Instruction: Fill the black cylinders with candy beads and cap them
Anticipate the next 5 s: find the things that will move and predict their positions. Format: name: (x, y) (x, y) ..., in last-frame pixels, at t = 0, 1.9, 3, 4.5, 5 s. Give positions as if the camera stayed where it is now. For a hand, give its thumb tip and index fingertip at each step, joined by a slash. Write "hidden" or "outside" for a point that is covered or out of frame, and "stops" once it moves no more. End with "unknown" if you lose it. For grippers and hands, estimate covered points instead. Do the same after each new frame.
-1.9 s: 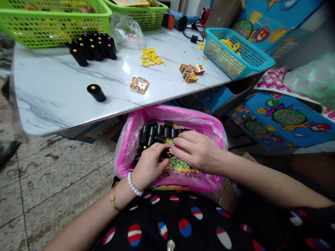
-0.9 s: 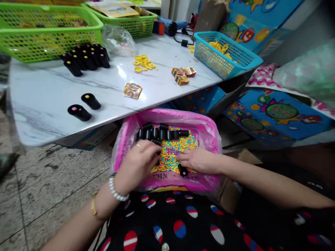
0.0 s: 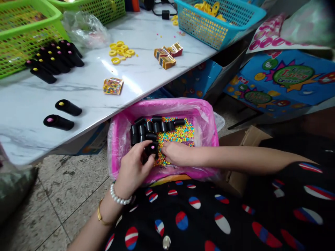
black cylinder with pink tip: (150, 149) (39, 132) stops
small pink scoop: hidden hidden (173, 147) (158, 147) hidden
left hand: (153, 155)/(153, 144) (33, 149)/outside (166, 160)/(171, 146) (165, 156)/(165, 143) (164, 156)/(164, 145)
right hand: (169, 155)/(168, 156) (166, 164)/(162, 162) (176, 150)/(172, 148) (165, 153)/(162, 155) (173, 144)/(168, 145)

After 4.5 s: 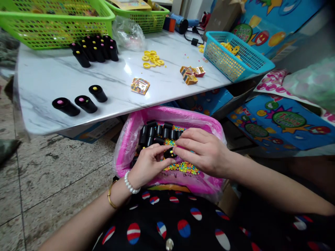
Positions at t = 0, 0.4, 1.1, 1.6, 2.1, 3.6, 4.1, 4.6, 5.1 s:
black cylinder with pink tip: (170, 153) (169, 154) (156, 156) (145, 158) (158, 158) (34, 119) (54, 109) stops
black cylinder with yellow tip: hidden hidden hidden hidden hidden hidden hidden (151, 151) (154, 157)
small pink scoop: (175, 149) hidden hidden hidden (173, 156) (177, 159) (158, 166) (171, 156) (168, 163)
left hand: (173, 160)/(175, 148) (171, 160)/(173, 150) (156, 157)/(161, 149) (147, 162)/(148, 151) (158, 163)/(164, 152) (52, 120)/(37, 112) (142, 156)/(142, 151) (149, 155)/(151, 148) (155, 161)/(159, 151)
right hand: (181, 156)/(176, 157) (185, 150)/(179, 150) (179, 149)/(180, 151) (162, 164)/(159, 165) (177, 157)/(171, 155) (179, 157)/(178, 159) (159, 166)/(157, 167) (171, 158)/(168, 157) (168, 165)/(165, 163)

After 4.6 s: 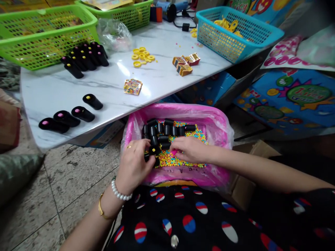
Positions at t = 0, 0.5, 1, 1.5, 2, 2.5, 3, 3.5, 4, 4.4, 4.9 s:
black cylinder with yellow tip: (152, 150) (155, 156) (163, 151) (132, 155) (37, 134) (45, 130) stops
black cylinder with pink tip: hidden hidden hidden hidden hidden hidden (162, 147) (163, 143) (164, 148) (160, 146) (153, 139)
small pink scoop: (174, 152) (171, 160) (166, 147) (166, 153) (166, 158) (166, 163) (178, 149) (174, 141) (168, 144) (160, 143) (172, 130)
left hand: (152, 154)/(152, 147) (158, 160)/(160, 149) (164, 157)/(166, 146) (129, 159)/(125, 147) (49, 137)/(35, 132) (147, 160)/(149, 153) (162, 151)/(163, 140) (162, 144)/(164, 133) (161, 143)/(163, 144) (158, 141)/(161, 141) (144, 137)/(152, 139)
right hand: (175, 154)/(172, 154) (172, 162)/(168, 160) (172, 150)/(167, 149) (178, 147)/(174, 144) (174, 156)/(175, 159) (168, 166)/(165, 163) (181, 153)/(179, 149) (176, 148)/(174, 142) (174, 142)/(169, 143) (172, 143)/(164, 144) (167, 134)/(153, 130)

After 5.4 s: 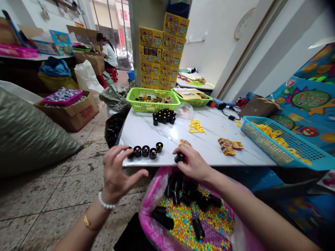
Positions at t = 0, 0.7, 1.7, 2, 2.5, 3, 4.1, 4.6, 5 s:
black cylinder with pink tip: (153, 153) (155, 152) hidden hidden hidden hidden (161, 126) stops
black cylinder with pink tip: (146, 151) (149, 150) (154, 130) (155, 125) stops
black cylinder with pink tip: (138, 151) (145, 151) (156, 123) (150, 127) stops
black cylinder with yellow tip: (130, 153) (141, 152) (152, 125) (144, 128) stops
black cylinder with pink tip: (180, 158) (162, 152) (164, 125) (164, 129) (166, 130) (166, 131) (175, 162) (186, 183) (188, 181)
small pink scoop: hidden hidden hidden hidden hidden hidden (184, 152) (198, 178) (200, 177)
left hand: (148, 171)/(135, 151) (152, 156)/(152, 144) (156, 127)/(156, 117) (142, 170)/(146, 173) (141, 164)/(148, 157) (140, 167)/(151, 163) (147, 174)/(153, 170) (163, 151)/(164, 142) (168, 168)/(172, 155)
right hand: (182, 164)/(174, 156) (153, 161)/(152, 146) (159, 129)/(163, 123) (159, 128)/(163, 121) (165, 123)/(170, 121) (161, 128)/(167, 126) (177, 163)/(170, 156) (189, 188)/(180, 177) unknown

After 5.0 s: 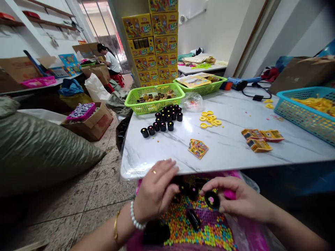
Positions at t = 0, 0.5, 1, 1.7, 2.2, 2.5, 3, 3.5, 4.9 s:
black cylinder with pink tip: (204, 197) (207, 193) (202, 198) (168, 221) (168, 219) (164, 217) (164, 223) (180, 219) (180, 127)
small pink scoop: (220, 191) (224, 189) (218, 191) (201, 214) (192, 226) (188, 222) (182, 217) (185, 216) (188, 219)
left hand: (175, 182)/(179, 165) (172, 171)/(173, 158) (186, 216)/(190, 195) (176, 230)/(173, 211) (175, 228)/(172, 209) (172, 222)/(168, 206) (172, 228)/(170, 209) (186, 228)/(186, 210) (181, 127)/(182, 125)

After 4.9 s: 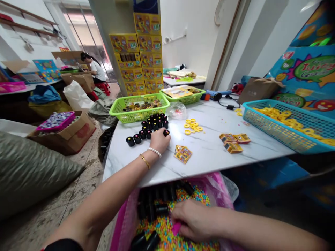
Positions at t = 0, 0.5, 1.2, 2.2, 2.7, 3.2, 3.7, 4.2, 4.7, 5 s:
black cylinder with pink tip: hidden hidden (157, 216) (148, 230) (157, 237) (160, 225) (163, 221) (146, 200) (150, 147) (150, 147)
small pink scoop: (176, 228) (173, 229) (168, 231) (168, 223) (168, 219) (165, 220) (161, 219) (171, 200) (184, 209) (179, 210)
left hand: (167, 134)/(168, 131) (169, 189)/(166, 185) (156, 223)/(156, 201) (149, 229)/(152, 217) (161, 246)/(161, 219) (165, 232)/(165, 214) (167, 229)/(166, 211) (149, 203)/(147, 190) (152, 159)/(144, 150) (158, 236)/(152, 230)
right hand: (181, 230)/(177, 227) (190, 216)/(190, 218) (169, 240)/(164, 235) (166, 246)/(164, 249) (172, 223)/(167, 220) (170, 221)/(168, 221) (168, 226)/(162, 223) (172, 203)/(168, 199) (186, 211)/(185, 209) (182, 213)/(181, 213)

